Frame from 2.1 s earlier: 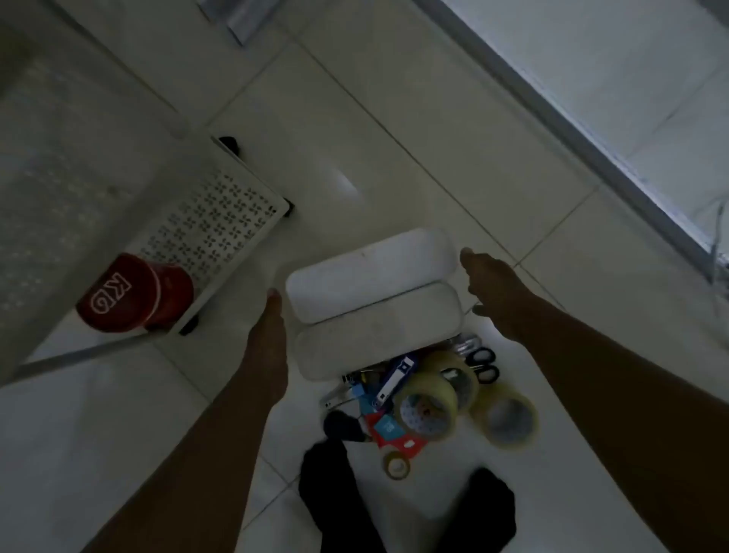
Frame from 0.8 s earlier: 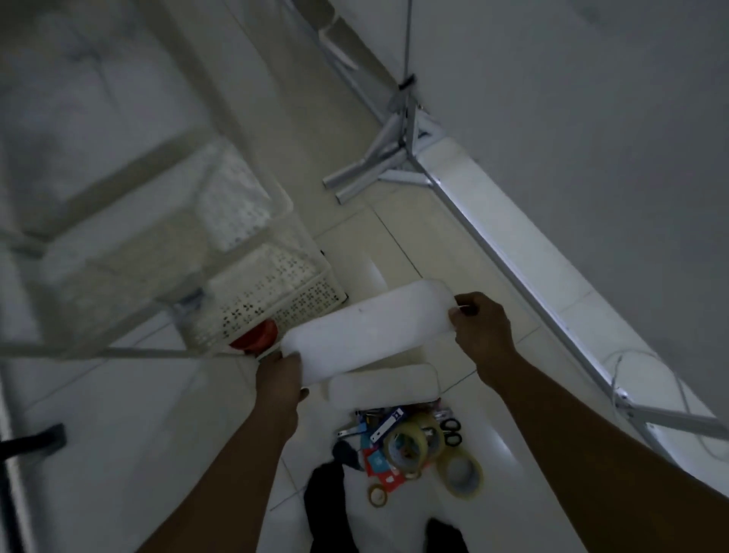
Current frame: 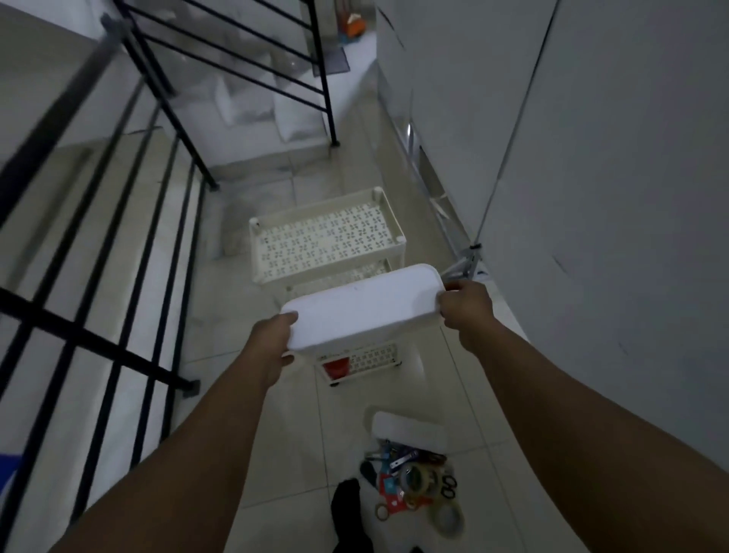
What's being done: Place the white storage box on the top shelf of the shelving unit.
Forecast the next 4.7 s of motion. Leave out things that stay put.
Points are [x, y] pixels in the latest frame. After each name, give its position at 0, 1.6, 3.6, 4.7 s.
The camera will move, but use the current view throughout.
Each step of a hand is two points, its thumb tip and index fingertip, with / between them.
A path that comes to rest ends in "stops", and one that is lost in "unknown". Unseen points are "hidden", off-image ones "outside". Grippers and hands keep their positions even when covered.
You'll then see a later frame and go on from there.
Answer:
white lidded storage box: [362, 310] [318, 212] hidden [316, 208]
off-white lidded storage box: [409, 432] [409, 432] [409, 432] [393, 390]
left hand: [295, 312]/[287, 317] [263, 210]/[258, 219] [375, 412]/[366, 421] [351, 395]/[352, 389]
right hand: [443, 295]/[438, 285] [370, 202]/[373, 204] [440, 433]/[442, 437] [436, 377]/[435, 369]

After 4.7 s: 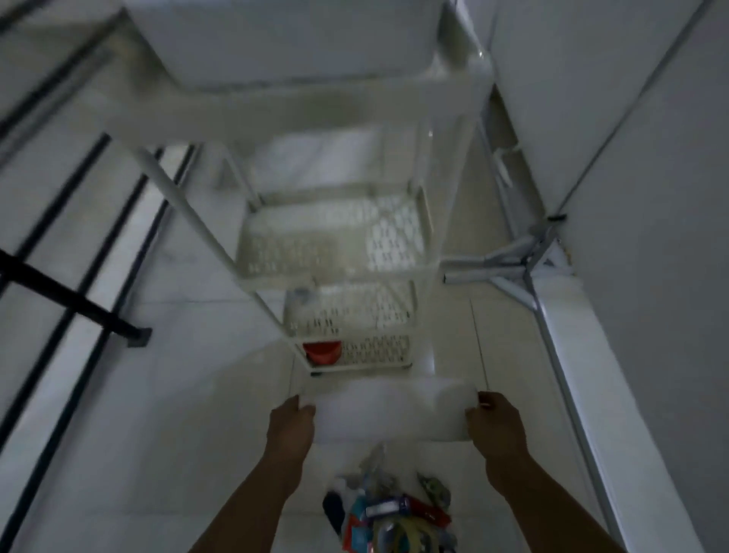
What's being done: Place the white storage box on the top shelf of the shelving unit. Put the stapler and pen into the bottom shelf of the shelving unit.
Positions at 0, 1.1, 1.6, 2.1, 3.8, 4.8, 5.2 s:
off-white lidded storage box: [390, 410] outside outside outside hidden hidden hidden
blue stapler: [387, 507] [387, 507] [387, 507] [387, 507] [387, 507] [382, 496] [384, 464]
small silver stapler: [365, 484] [365, 484] [365, 484] [365, 484] [365, 484] [381, 481] [372, 469]
left hand: [315, 408]/[320, 395] outside outside outside [360, 491]/[360, 483] [382, 488]/[390, 463] [364, 463]/[371, 439]
right hand: [473, 410]/[472, 395] outside outside outside [406, 490]/[416, 483] [392, 485]/[401, 474] [403, 459]/[401, 477]

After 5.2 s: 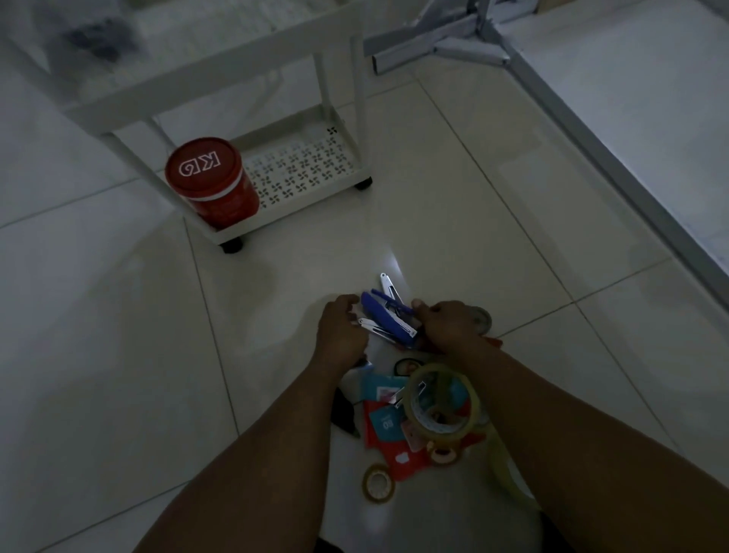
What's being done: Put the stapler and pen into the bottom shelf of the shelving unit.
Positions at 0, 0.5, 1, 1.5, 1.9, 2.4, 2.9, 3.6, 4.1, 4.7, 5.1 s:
blue stapler: [388, 318] [369, 296] [361, 303] [361, 313] [365, 308] [364, 276] [309, 158] [301, 140] [288, 151] [288, 159] [288, 159]
small silver stapler: [374, 328] [358, 349] [341, 334] [358, 337] [354, 319] [350, 295] [298, 183] [284, 151] [281, 165] [278, 181] [278, 181]
left hand: [359, 332]/[357, 298] [366, 355]/[353, 336] [321, 339]/[310, 321] [360, 305]/[364, 321] [356, 326]/[362, 330] [355, 305]/[348, 287] [297, 193]/[292, 171] [287, 166]/[293, 151] [290, 165]/[299, 161] [348, 222]/[333, 188] [461, 352]/[443, 324]
right hand: [414, 297]/[420, 326] [358, 329]/[389, 275] [360, 329]/[373, 289] [365, 346]/[378, 305] [369, 335]/[382, 308] [368, 313]/[382, 280] [313, 200]/[326, 172] [297, 165]/[314, 143] [288, 177]/[297, 171] [350, 224]/[353, 209] [452, 330]/[449, 307]

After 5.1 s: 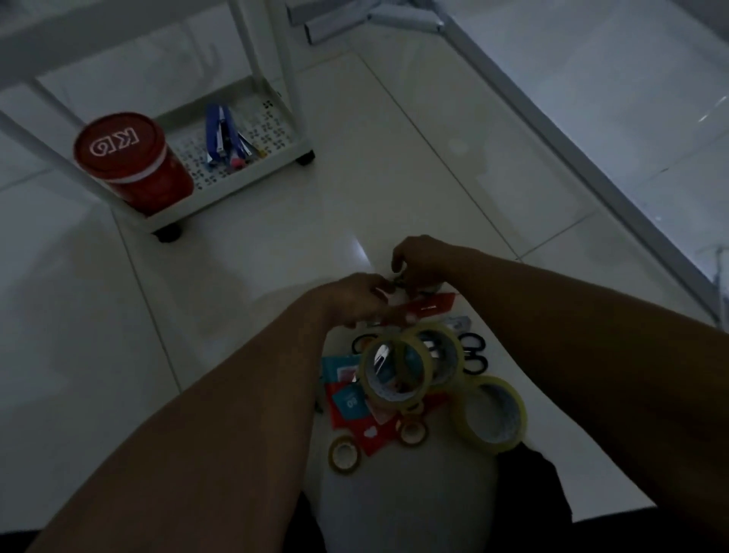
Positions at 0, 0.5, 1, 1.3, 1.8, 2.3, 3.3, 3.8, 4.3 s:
pink and silver stapler: hidden [374, 360] [374, 360] [382, 358] [345, 322] [328, 310] [298, 262] [305, 253] [276, 206]
gray correction tape dispenser: [409, 281] [400, 280] [384, 284] [384, 286] [387, 274] [354, 270] hidden hidden [270, 288]
black correction tape dispenser: [302, 390] [302, 390] [302, 390] [302, 390] [302, 390] [302, 390] hidden hidden [283, 319]
red utility knife: [426, 306] [426, 306] [426, 306] [426, 306] [389, 296] [394, 295] [404, 294] stops
large clear packing tape roll: [395, 371] [370, 344] [345, 300] [286, 273] stops
left hand: [413, 313]/[396, 290] [360, 322]/[365, 316] [366, 319]/[342, 289] [383, 372]/[378, 317] [336, 327]/[342, 305] [320, 322]/[318, 307] [299, 265]/[295, 260] [304, 253]/[305, 259] [279, 196]/[278, 204]
right hand: [405, 295]/[403, 274] [422, 292]/[412, 254] [395, 319]/[394, 267] [404, 322]/[392, 266] [387, 303]/[398, 250] [357, 294]/[367, 268] [264, 385]/[259, 364] unknown

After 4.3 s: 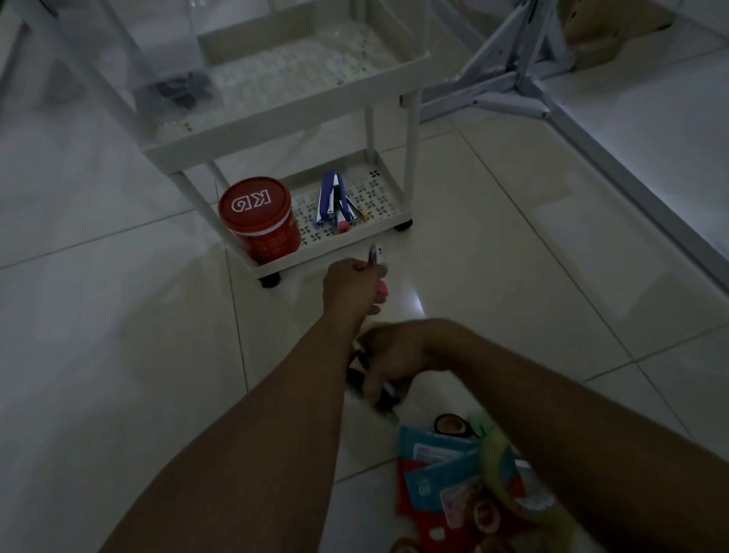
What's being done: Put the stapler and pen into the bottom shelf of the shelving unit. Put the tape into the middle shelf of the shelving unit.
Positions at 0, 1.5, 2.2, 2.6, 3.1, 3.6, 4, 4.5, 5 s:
pink and silver stapler: [377, 271] [370, 207] stops
gray correction tape dispenser: [362, 353] [373, 177] stops
black correction tape dispenser: [374, 391] [377, 197] stops
large clear packing tape roll: [386, 345] [386, 345] [422, 406] [425, 414] [421, 413] [365, 333] [296, 108] [234, 10] [252, 11]
large clear packing tape roll: [515, 473] [515, 473] [524, 472] [520, 467] [519, 448] [463, 276] [374, 39] outside outside
large clear packing tape roll: [604, 552] [604, 552] [604, 552] outside [578, 506] [447, 354] [416, 140] [354, 20] [358, 29]
left hand: [386, 265]/[383, 272] [377, 266]/[381, 252] [395, 395]/[385, 365] [400, 415]/[381, 376] [400, 415]/[383, 378] [350, 294]/[352, 287] [269, 77]/[270, 72] outside outside
right hand: [371, 407]/[363, 396] [388, 242]/[388, 220] [544, 448]/[562, 419] [537, 483]/[559, 450] [558, 449]/[570, 445] [450, 311]/[442, 303] [416, 71]/[370, 69] outside/[299, 1] [327, 9]/[325, 17]

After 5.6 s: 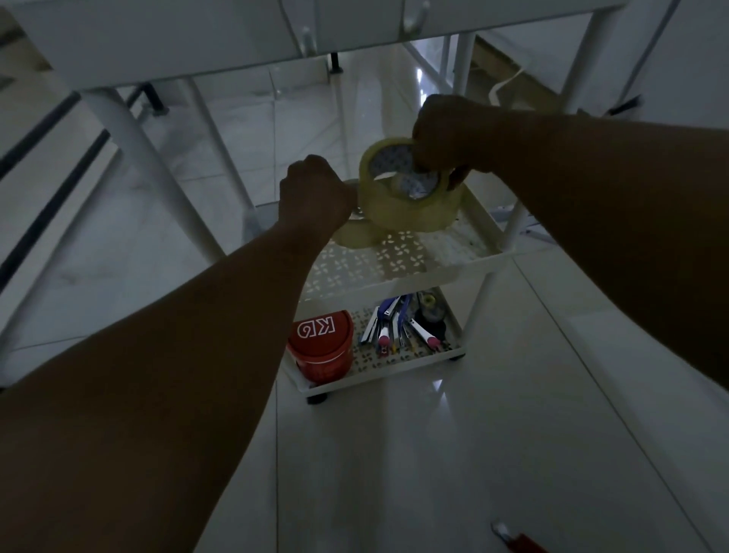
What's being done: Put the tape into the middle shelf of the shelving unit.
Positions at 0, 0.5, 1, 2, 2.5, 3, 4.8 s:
large clear packing tape roll: [435, 208] [420, 206] stops
small yellowish tape roll: outside outside outside outside hidden hidden [436, 214]
left hand: [341, 193]/[320, 185] [356, 177]/[352, 155] [435, 373]/[428, 371] outside outside outside unknown

